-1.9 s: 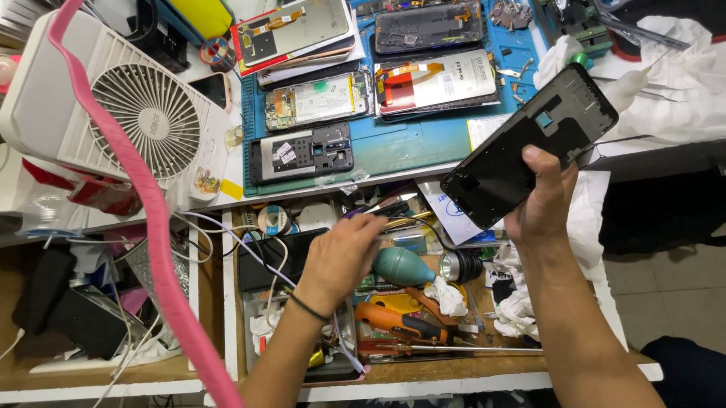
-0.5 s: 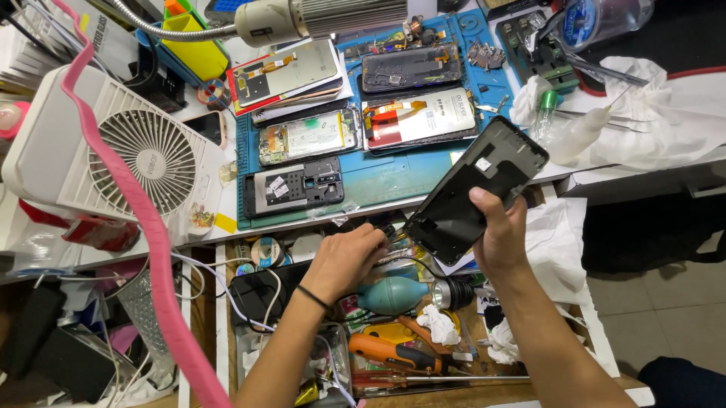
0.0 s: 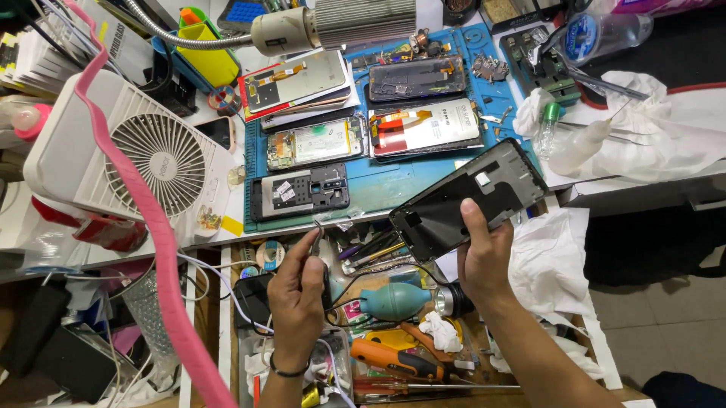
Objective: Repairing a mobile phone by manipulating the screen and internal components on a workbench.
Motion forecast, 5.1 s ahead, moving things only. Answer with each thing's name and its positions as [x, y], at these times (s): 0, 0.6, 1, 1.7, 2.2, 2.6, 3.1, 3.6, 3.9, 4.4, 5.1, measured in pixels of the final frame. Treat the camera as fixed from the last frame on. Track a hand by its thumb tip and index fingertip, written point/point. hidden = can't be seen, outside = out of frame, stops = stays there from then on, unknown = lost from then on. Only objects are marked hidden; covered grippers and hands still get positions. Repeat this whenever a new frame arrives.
black phone midframe: [468, 201] [480, 213] [477, 211] [485, 221] [484, 214] [478, 215] [488, 217] [487, 221] [485, 221] [483, 221] [476, 219]
small metal razor blade: [319, 226] [370, 256] [384, 250] [388, 243] [393, 258] [397, 260] [402, 279] [381, 255] [380, 230] stops
left hand: [315, 261]/[317, 232] [368, 264]/[379, 253] [388, 255]/[386, 265] [392, 255]/[389, 267] [397, 266]/[395, 278] [393, 268]/[397, 272] [410, 290]/[410, 300] [390, 267]/[391, 280] [385, 240]/[386, 257] stops
right hand: [466, 204]/[464, 192] [478, 216]/[491, 199] [475, 214]/[479, 215] [476, 229]/[496, 257] [480, 215]/[481, 214] [479, 211]/[480, 206] [481, 221]/[491, 217] [478, 225]/[489, 236] [479, 226]/[491, 240] [477, 227]/[492, 233] [469, 224]/[469, 224]

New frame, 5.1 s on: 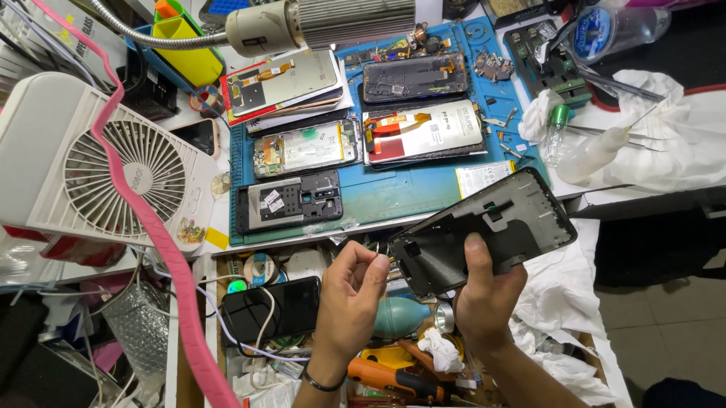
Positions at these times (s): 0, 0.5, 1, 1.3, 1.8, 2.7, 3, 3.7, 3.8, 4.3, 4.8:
black phone midframe: [482, 233] [465, 229] [481, 226] [481, 227] [488, 230] [506, 234] [508, 237] [496, 240] [497, 238] [485, 242] [500, 242]
small metal razor blade: [380, 250] [374, 258] [390, 267] [390, 266] [392, 270] [409, 279] [409, 279] [407, 277] [405, 283] [406, 277] [408, 286]
left hand: [386, 259]/[380, 279] [378, 267]/[373, 286] [392, 276]/[386, 290] [389, 274]/[383, 287] [395, 280]/[391, 294] [411, 286]/[404, 301] [410, 288]/[403, 317] [408, 284]/[406, 315] [410, 289]/[403, 323] [407, 285]/[403, 319] [407, 290]/[401, 328]
right hand: [474, 240]/[474, 239] [465, 229]/[457, 226] [478, 222]/[461, 193] [480, 223]/[450, 205] [486, 230]/[433, 223] [583, 228]/[463, 210] [584, 229]/[464, 214] [565, 229]/[453, 221] [568, 227]/[456, 216] [550, 224]/[445, 221] [566, 236]/[457, 221]

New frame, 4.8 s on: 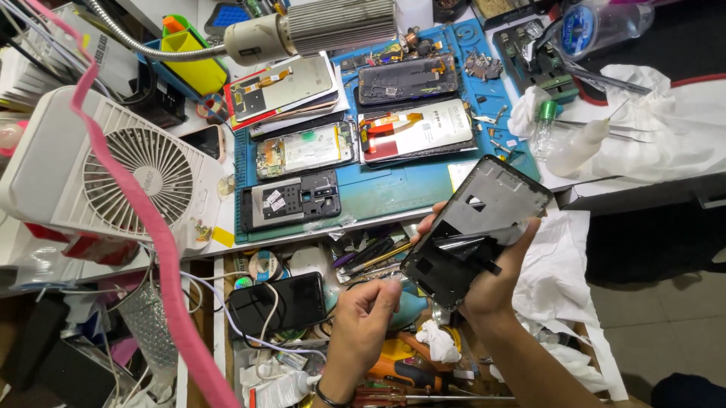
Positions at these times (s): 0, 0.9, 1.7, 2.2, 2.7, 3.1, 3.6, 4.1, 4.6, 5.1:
black phone midframe: [476, 231] [502, 231] [499, 232] [501, 229] [504, 231] [501, 231] [489, 230] [500, 228] [521, 226] [526, 225]
small metal razor blade: [397, 278] [413, 275] [412, 277] [414, 276] [413, 275] [406, 277] [371, 274] [400, 278] [416, 271] [431, 291]
left hand: [396, 281]/[391, 317] [415, 282]/[403, 319] [415, 283]/[398, 325] [414, 281]/[394, 319] [416, 281]/[411, 319] [408, 281]/[392, 317] [375, 281]/[372, 317] [405, 283]/[419, 305] [417, 275]/[429, 303] [433, 294]/[437, 328]
right hand: [536, 223]/[438, 214] [567, 237]/[462, 209] [563, 235]/[466, 208] [565, 232]/[464, 207] [568, 237]/[472, 206] [563, 238]/[459, 213] [552, 219]/[454, 206] [565, 222]/[470, 197] [580, 241]/[483, 205] [585, 244]/[500, 199]

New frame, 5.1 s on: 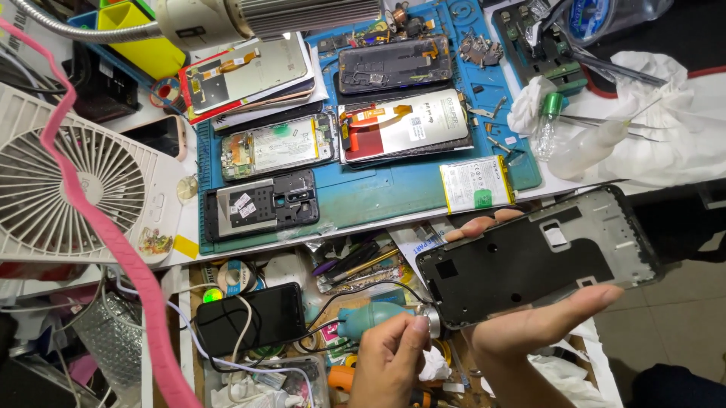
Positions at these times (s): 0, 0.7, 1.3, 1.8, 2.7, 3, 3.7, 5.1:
small metal razor blade: [420, 312] [432, 315] [410, 297] [385, 292] [410, 285] [410, 287] [404, 280] [411, 281]
left hand: [422, 316]/[427, 353] [432, 322]/[431, 358] [417, 306]/[418, 320] [397, 310]/[403, 280] [412, 298]/[407, 310] [412, 298]/[409, 310] [411, 292]/[407, 306] [417, 291]/[408, 309]
right hand: [614, 290]/[504, 219] [612, 267]/[506, 217] [610, 264]/[508, 209] [615, 266]/[506, 212] [612, 271]/[497, 217] [615, 275]/[501, 219] [618, 284]/[497, 226] [620, 277]/[501, 219]

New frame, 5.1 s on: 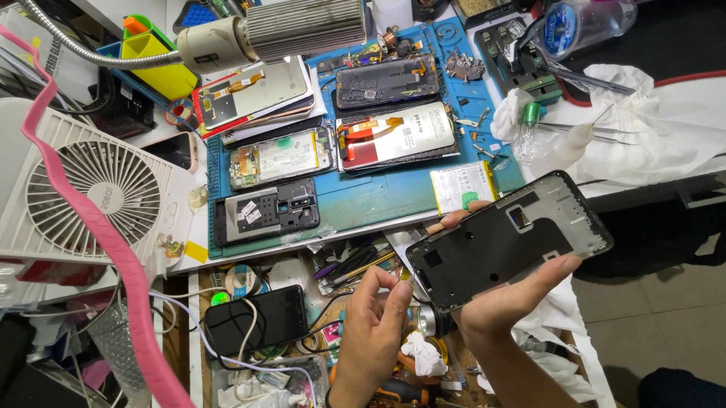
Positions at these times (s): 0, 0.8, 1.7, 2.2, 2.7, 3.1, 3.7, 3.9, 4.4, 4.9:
black phone midframe: [508, 241] [514, 250] [507, 257] [507, 255] [503, 256] [499, 260] [497, 252] [489, 243] stops
small metal razor blade: [402, 275] [402, 273] [397, 263] [397, 263] [396, 266] [392, 268] [395, 271] [368, 283] [385, 281] [387, 276]
left hand: [407, 283]/[400, 302] [407, 280]/[398, 301] [401, 271]/[394, 295] [400, 272]/[391, 296] [399, 274]/[390, 302] [395, 277]/[386, 303] [394, 282]/[385, 303] [370, 296]/[367, 309] [392, 288]/[387, 312] [388, 280]/[382, 305]
right hand: [576, 256]/[476, 211] [572, 282]/[467, 223] [565, 292]/[453, 237] [566, 287]/[461, 227] [560, 286]/[451, 236] [556, 289]/[445, 238] [557, 270]/[449, 230] [557, 246]/[453, 217] [555, 250]/[451, 220] [551, 251]/[447, 224]

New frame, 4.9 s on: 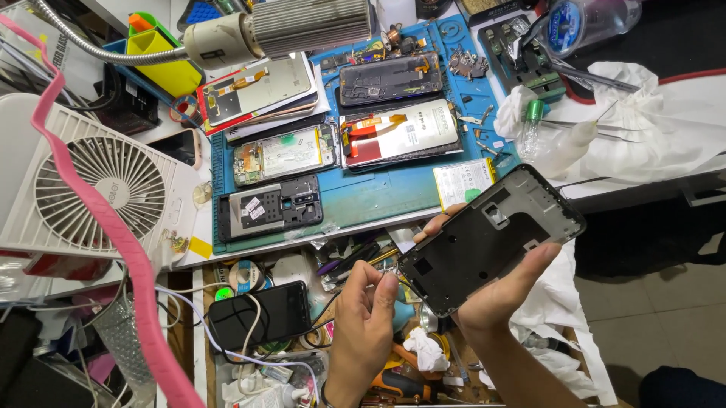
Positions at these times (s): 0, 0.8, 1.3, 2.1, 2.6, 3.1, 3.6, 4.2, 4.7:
black phone midframe: [490, 240] [476, 237] [467, 234] [444, 244] [462, 239] [463, 237] [473, 236] [470, 238] [476, 238]
small metal razor blade: [390, 271] [385, 273] [386, 274] [380, 295] [381, 287] [385, 283] [385, 280] [390, 275] [392, 277]
left hand: [392, 274]/[385, 300] [387, 277]/[375, 304] [388, 281]/[376, 304] [380, 298]/[368, 319] [382, 298]/[373, 318] [387, 290]/[375, 314] [386, 288]/[375, 304] [391, 282]/[380, 308] [392, 287]/[381, 310]
right hand: [555, 245]/[451, 218] [539, 230]/[439, 216] [526, 211]/[430, 213] [493, 203]/[405, 226] [523, 210]/[425, 217] [520, 216]/[423, 221] [536, 222]/[432, 214] [531, 222]/[427, 221] [540, 228]/[438, 216]

